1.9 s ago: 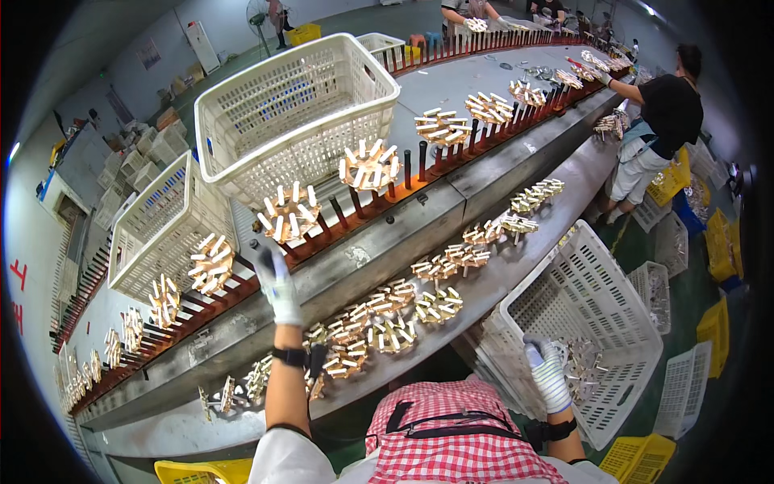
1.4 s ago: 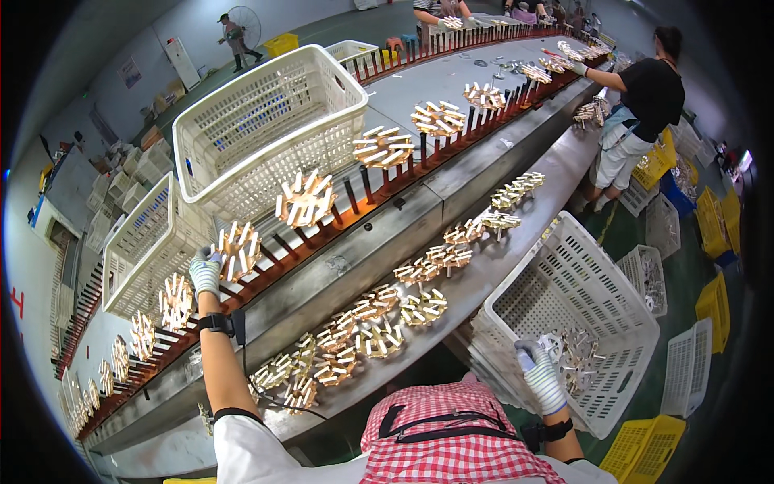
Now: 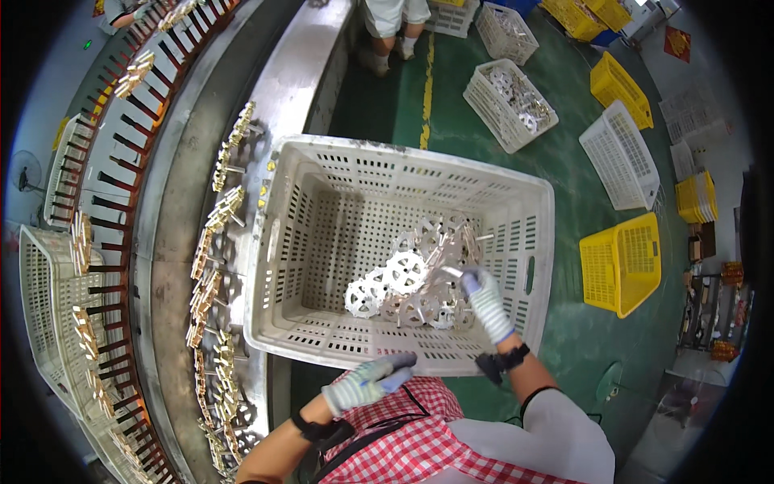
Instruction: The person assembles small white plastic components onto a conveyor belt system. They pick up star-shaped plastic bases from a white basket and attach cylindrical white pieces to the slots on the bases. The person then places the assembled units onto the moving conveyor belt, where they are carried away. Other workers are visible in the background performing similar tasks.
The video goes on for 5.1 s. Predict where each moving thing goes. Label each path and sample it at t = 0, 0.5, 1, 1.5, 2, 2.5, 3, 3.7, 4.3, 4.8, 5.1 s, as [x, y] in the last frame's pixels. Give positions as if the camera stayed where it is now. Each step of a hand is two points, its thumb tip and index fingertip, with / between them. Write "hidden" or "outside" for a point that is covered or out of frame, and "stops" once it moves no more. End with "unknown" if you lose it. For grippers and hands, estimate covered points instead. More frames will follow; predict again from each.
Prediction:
copper star disc with white pieces: [443, 278] [291, 319] [231, 381] [191, 378] [128, 439] [154, 450] [186, 449] [117, 399] [131, 419] outside outside
gold star disc with white pieces: hidden hidden hidden hidden [220, 371] [186, 410] [171, 461] [197, 442] [199, 425] [201, 416] [200, 434]
left hand: [406, 374]/[413, 361] [320, 342]/[315, 324] [264, 385]/[250, 371] [219, 363]/[218, 348] [165, 372]/[147, 360] [199, 412]/[182, 385] [212, 413]/[206, 395] [130, 377]/[125, 376] [142, 397]/[140, 399] [107, 374]/[99, 372] [107, 379]/[98, 376]
right hand: [465, 275]/[461, 274] [409, 251]/[410, 240] [444, 259]/[447, 250] [430, 253]/[424, 251] [271, 338]/[264, 315] [228, 362]/[214, 336] [193, 403]/[179, 386] [222, 392]/[206, 368] [230, 380]/[220, 355] [231, 372]/[219, 350] [228, 364]/[206, 363]

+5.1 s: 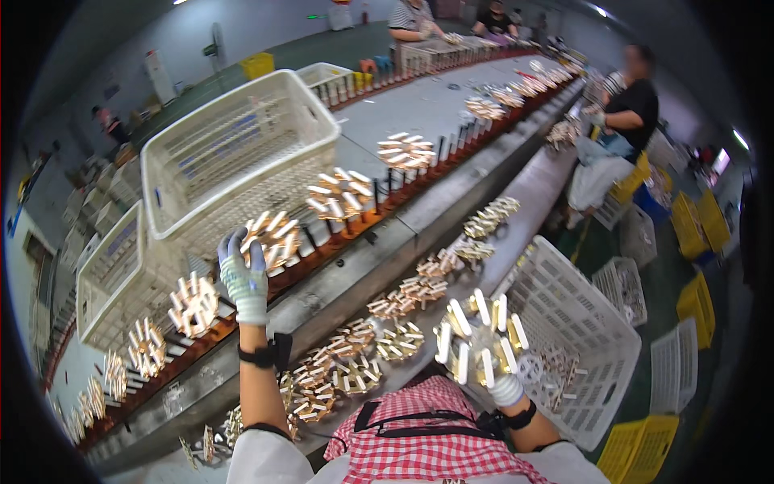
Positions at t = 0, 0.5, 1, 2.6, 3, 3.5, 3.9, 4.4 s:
gold star disc with white pieces: [481, 339] [489, 294] [490, 248] [504, 176] stops
gold star disc with white pieces: hidden hidden hidden hidden [568, 372] [568, 375] [542, 385] [545, 382]
left hand: [261, 250]/[249, 236] [457, 352]/[451, 301] [463, 295]/[462, 276] [368, 257]/[353, 248] [409, 318]/[393, 310] [442, 325]/[428, 320] [428, 350]/[415, 341] [426, 361]/[409, 357]
right hand: [488, 319]/[457, 313] [479, 316]/[456, 296] [469, 321]/[471, 298] [588, 357]/[588, 360] [564, 377]/[562, 378] [573, 372]/[567, 372] [551, 377]/[552, 374] [554, 374]/[556, 369]

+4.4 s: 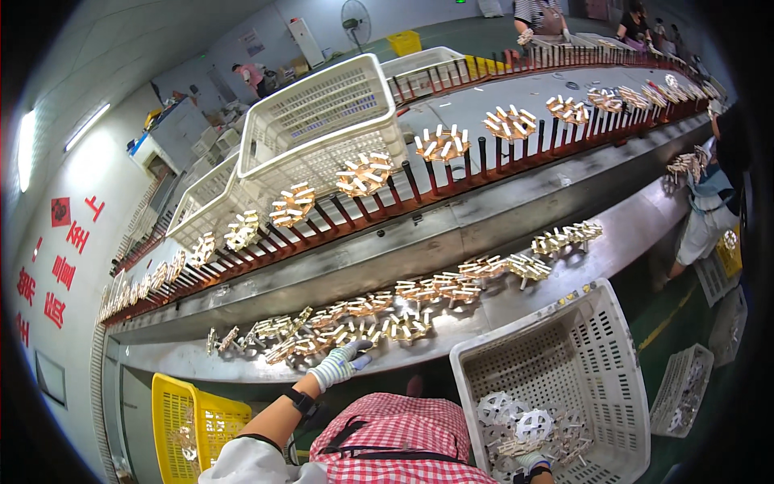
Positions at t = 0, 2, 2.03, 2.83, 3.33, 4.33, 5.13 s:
gold star disc with white pieces: [518, 448] [418, 394] [420, 393] [403, 359] [452, 378] [404, 355] [439, 314]
copper star disc with white pieces: hidden [343, 320] [344, 321] [354, 338] [325, 300] [361, 316] [352, 290]
left hand: [372, 357]/[371, 345] [343, 346]/[348, 310] [342, 347]/[349, 310] [347, 355]/[356, 330] [329, 307]/[346, 310] [354, 346]/[365, 332] [356, 304]/[369, 299]
right hand: [530, 447]/[538, 444] [405, 386]/[379, 368] [407, 387]/[381, 371] [403, 366]/[388, 333] [418, 368]/[436, 348] [372, 350]/[373, 335] [437, 333]/[445, 319]

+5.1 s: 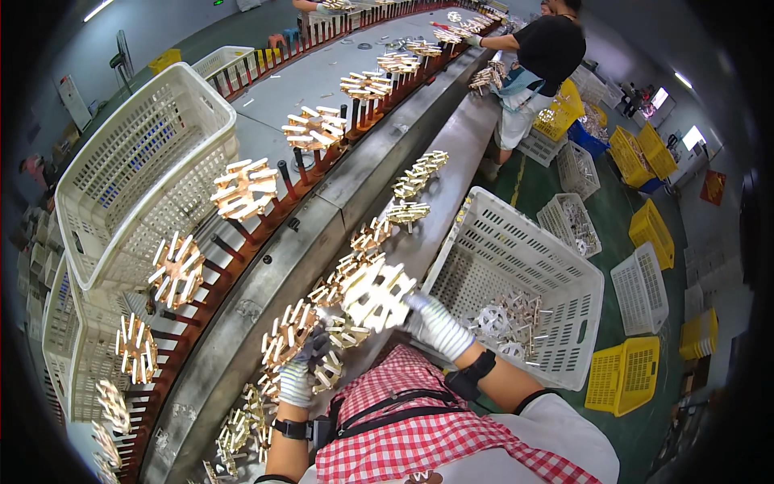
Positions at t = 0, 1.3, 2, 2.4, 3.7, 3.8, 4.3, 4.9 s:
gold star disc with white pieces: [377, 293] [404, 217] [397, 252] stops
copper star disc with white pieces: [290, 333] [281, 340] [298, 325] [391, 298] [434, 353] [408, 373] [394, 377] [400, 387]
left hand: [308, 341]/[311, 330] [310, 335]/[310, 328] [329, 332]/[329, 329] [413, 309]/[416, 305] [443, 369]/[440, 359] [420, 384]/[418, 374] [409, 395]/[408, 381] [417, 392]/[405, 384]
right hand: [407, 298]/[395, 287] [419, 212]/[420, 213] [430, 213]/[423, 212] [548, 295]/[544, 298] [544, 328]/[543, 320] [552, 322]/[551, 313] [548, 324]/[546, 321] [540, 329]/[540, 330]

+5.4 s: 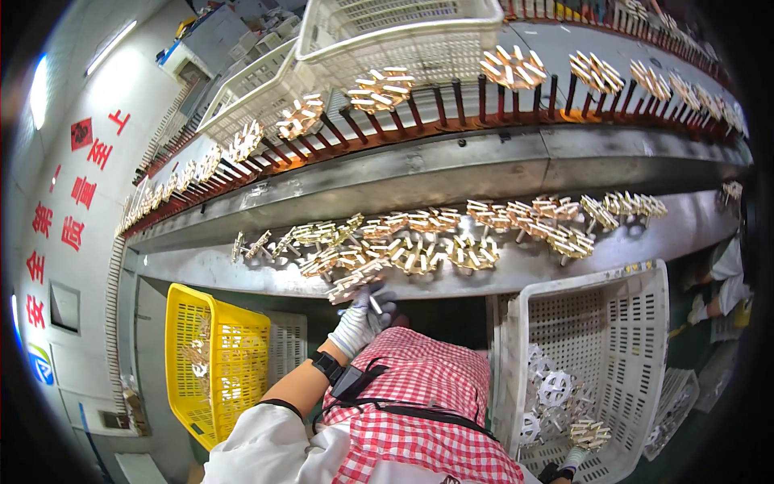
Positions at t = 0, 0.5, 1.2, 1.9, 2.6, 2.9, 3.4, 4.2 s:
copper star disc with white pieces: [358, 281] [292, 285] [299, 270] [281, 266] stops
gold star disc with white pieces: [589, 433] [588, 398] [400, 329] [309, 318] [392, 340] [395, 332] [390, 332] [377, 350]
copper star disc with white pieces: hidden hidden [344, 274] [267, 254] [246, 258] [253, 288] [258, 267] [253, 264]
left hand: [365, 285]/[382, 285] [299, 290]/[298, 287] [295, 289]/[295, 283] [303, 287]/[318, 274] [274, 270]/[278, 268] [273, 294]/[275, 296] [278, 282]/[271, 281] [321, 367]/[329, 359]
right hand: [582, 431]/[589, 428] [565, 397]/[581, 390] [382, 320]/[417, 304] [307, 307]/[319, 279] [410, 335]/[396, 305] [403, 336]/[409, 305] [403, 335]/[387, 296] [365, 362]/[378, 346]

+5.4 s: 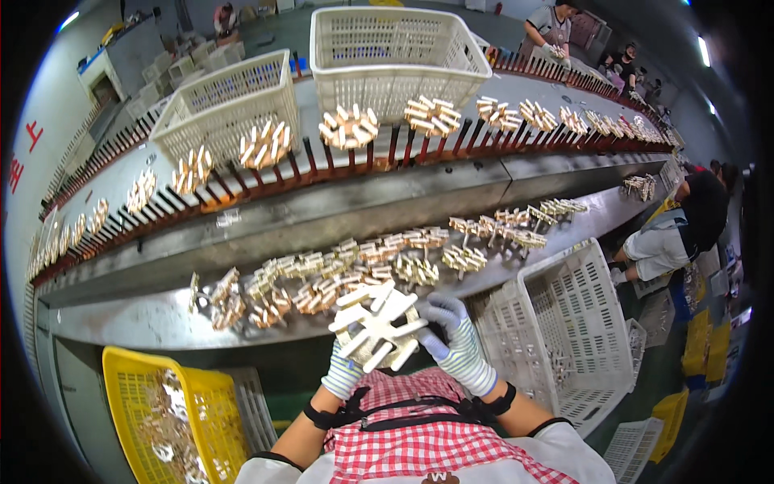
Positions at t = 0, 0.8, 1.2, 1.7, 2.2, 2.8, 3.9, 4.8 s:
gold star disc with white pieces: [377, 324] [401, 281] [417, 268] [508, 294] [516, 297] [550, 252] [489, 219] [509, 239]
gold star disc with white pieces: hidden hidden hidden [553, 356] [547, 358] [564, 289] [602, 219] [590, 198]
left hand: [345, 323]/[366, 313] [396, 313]/[407, 301] [424, 301]/[424, 289] [519, 319]/[504, 313] [535, 323]/[514, 322] [558, 264]/[555, 267] [504, 243]/[503, 235] [519, 255]/[519, 253]
right hand: [425, 333]/[428, 312] [460, 306]/[467, 288] [542, 327]/[544, 315] [563, 356]/[561, 360] [551, 362]/[549, 366] [584, 288]/[563, 284] [605, 218]/[606, 219] [597, 204]/[599, 208]

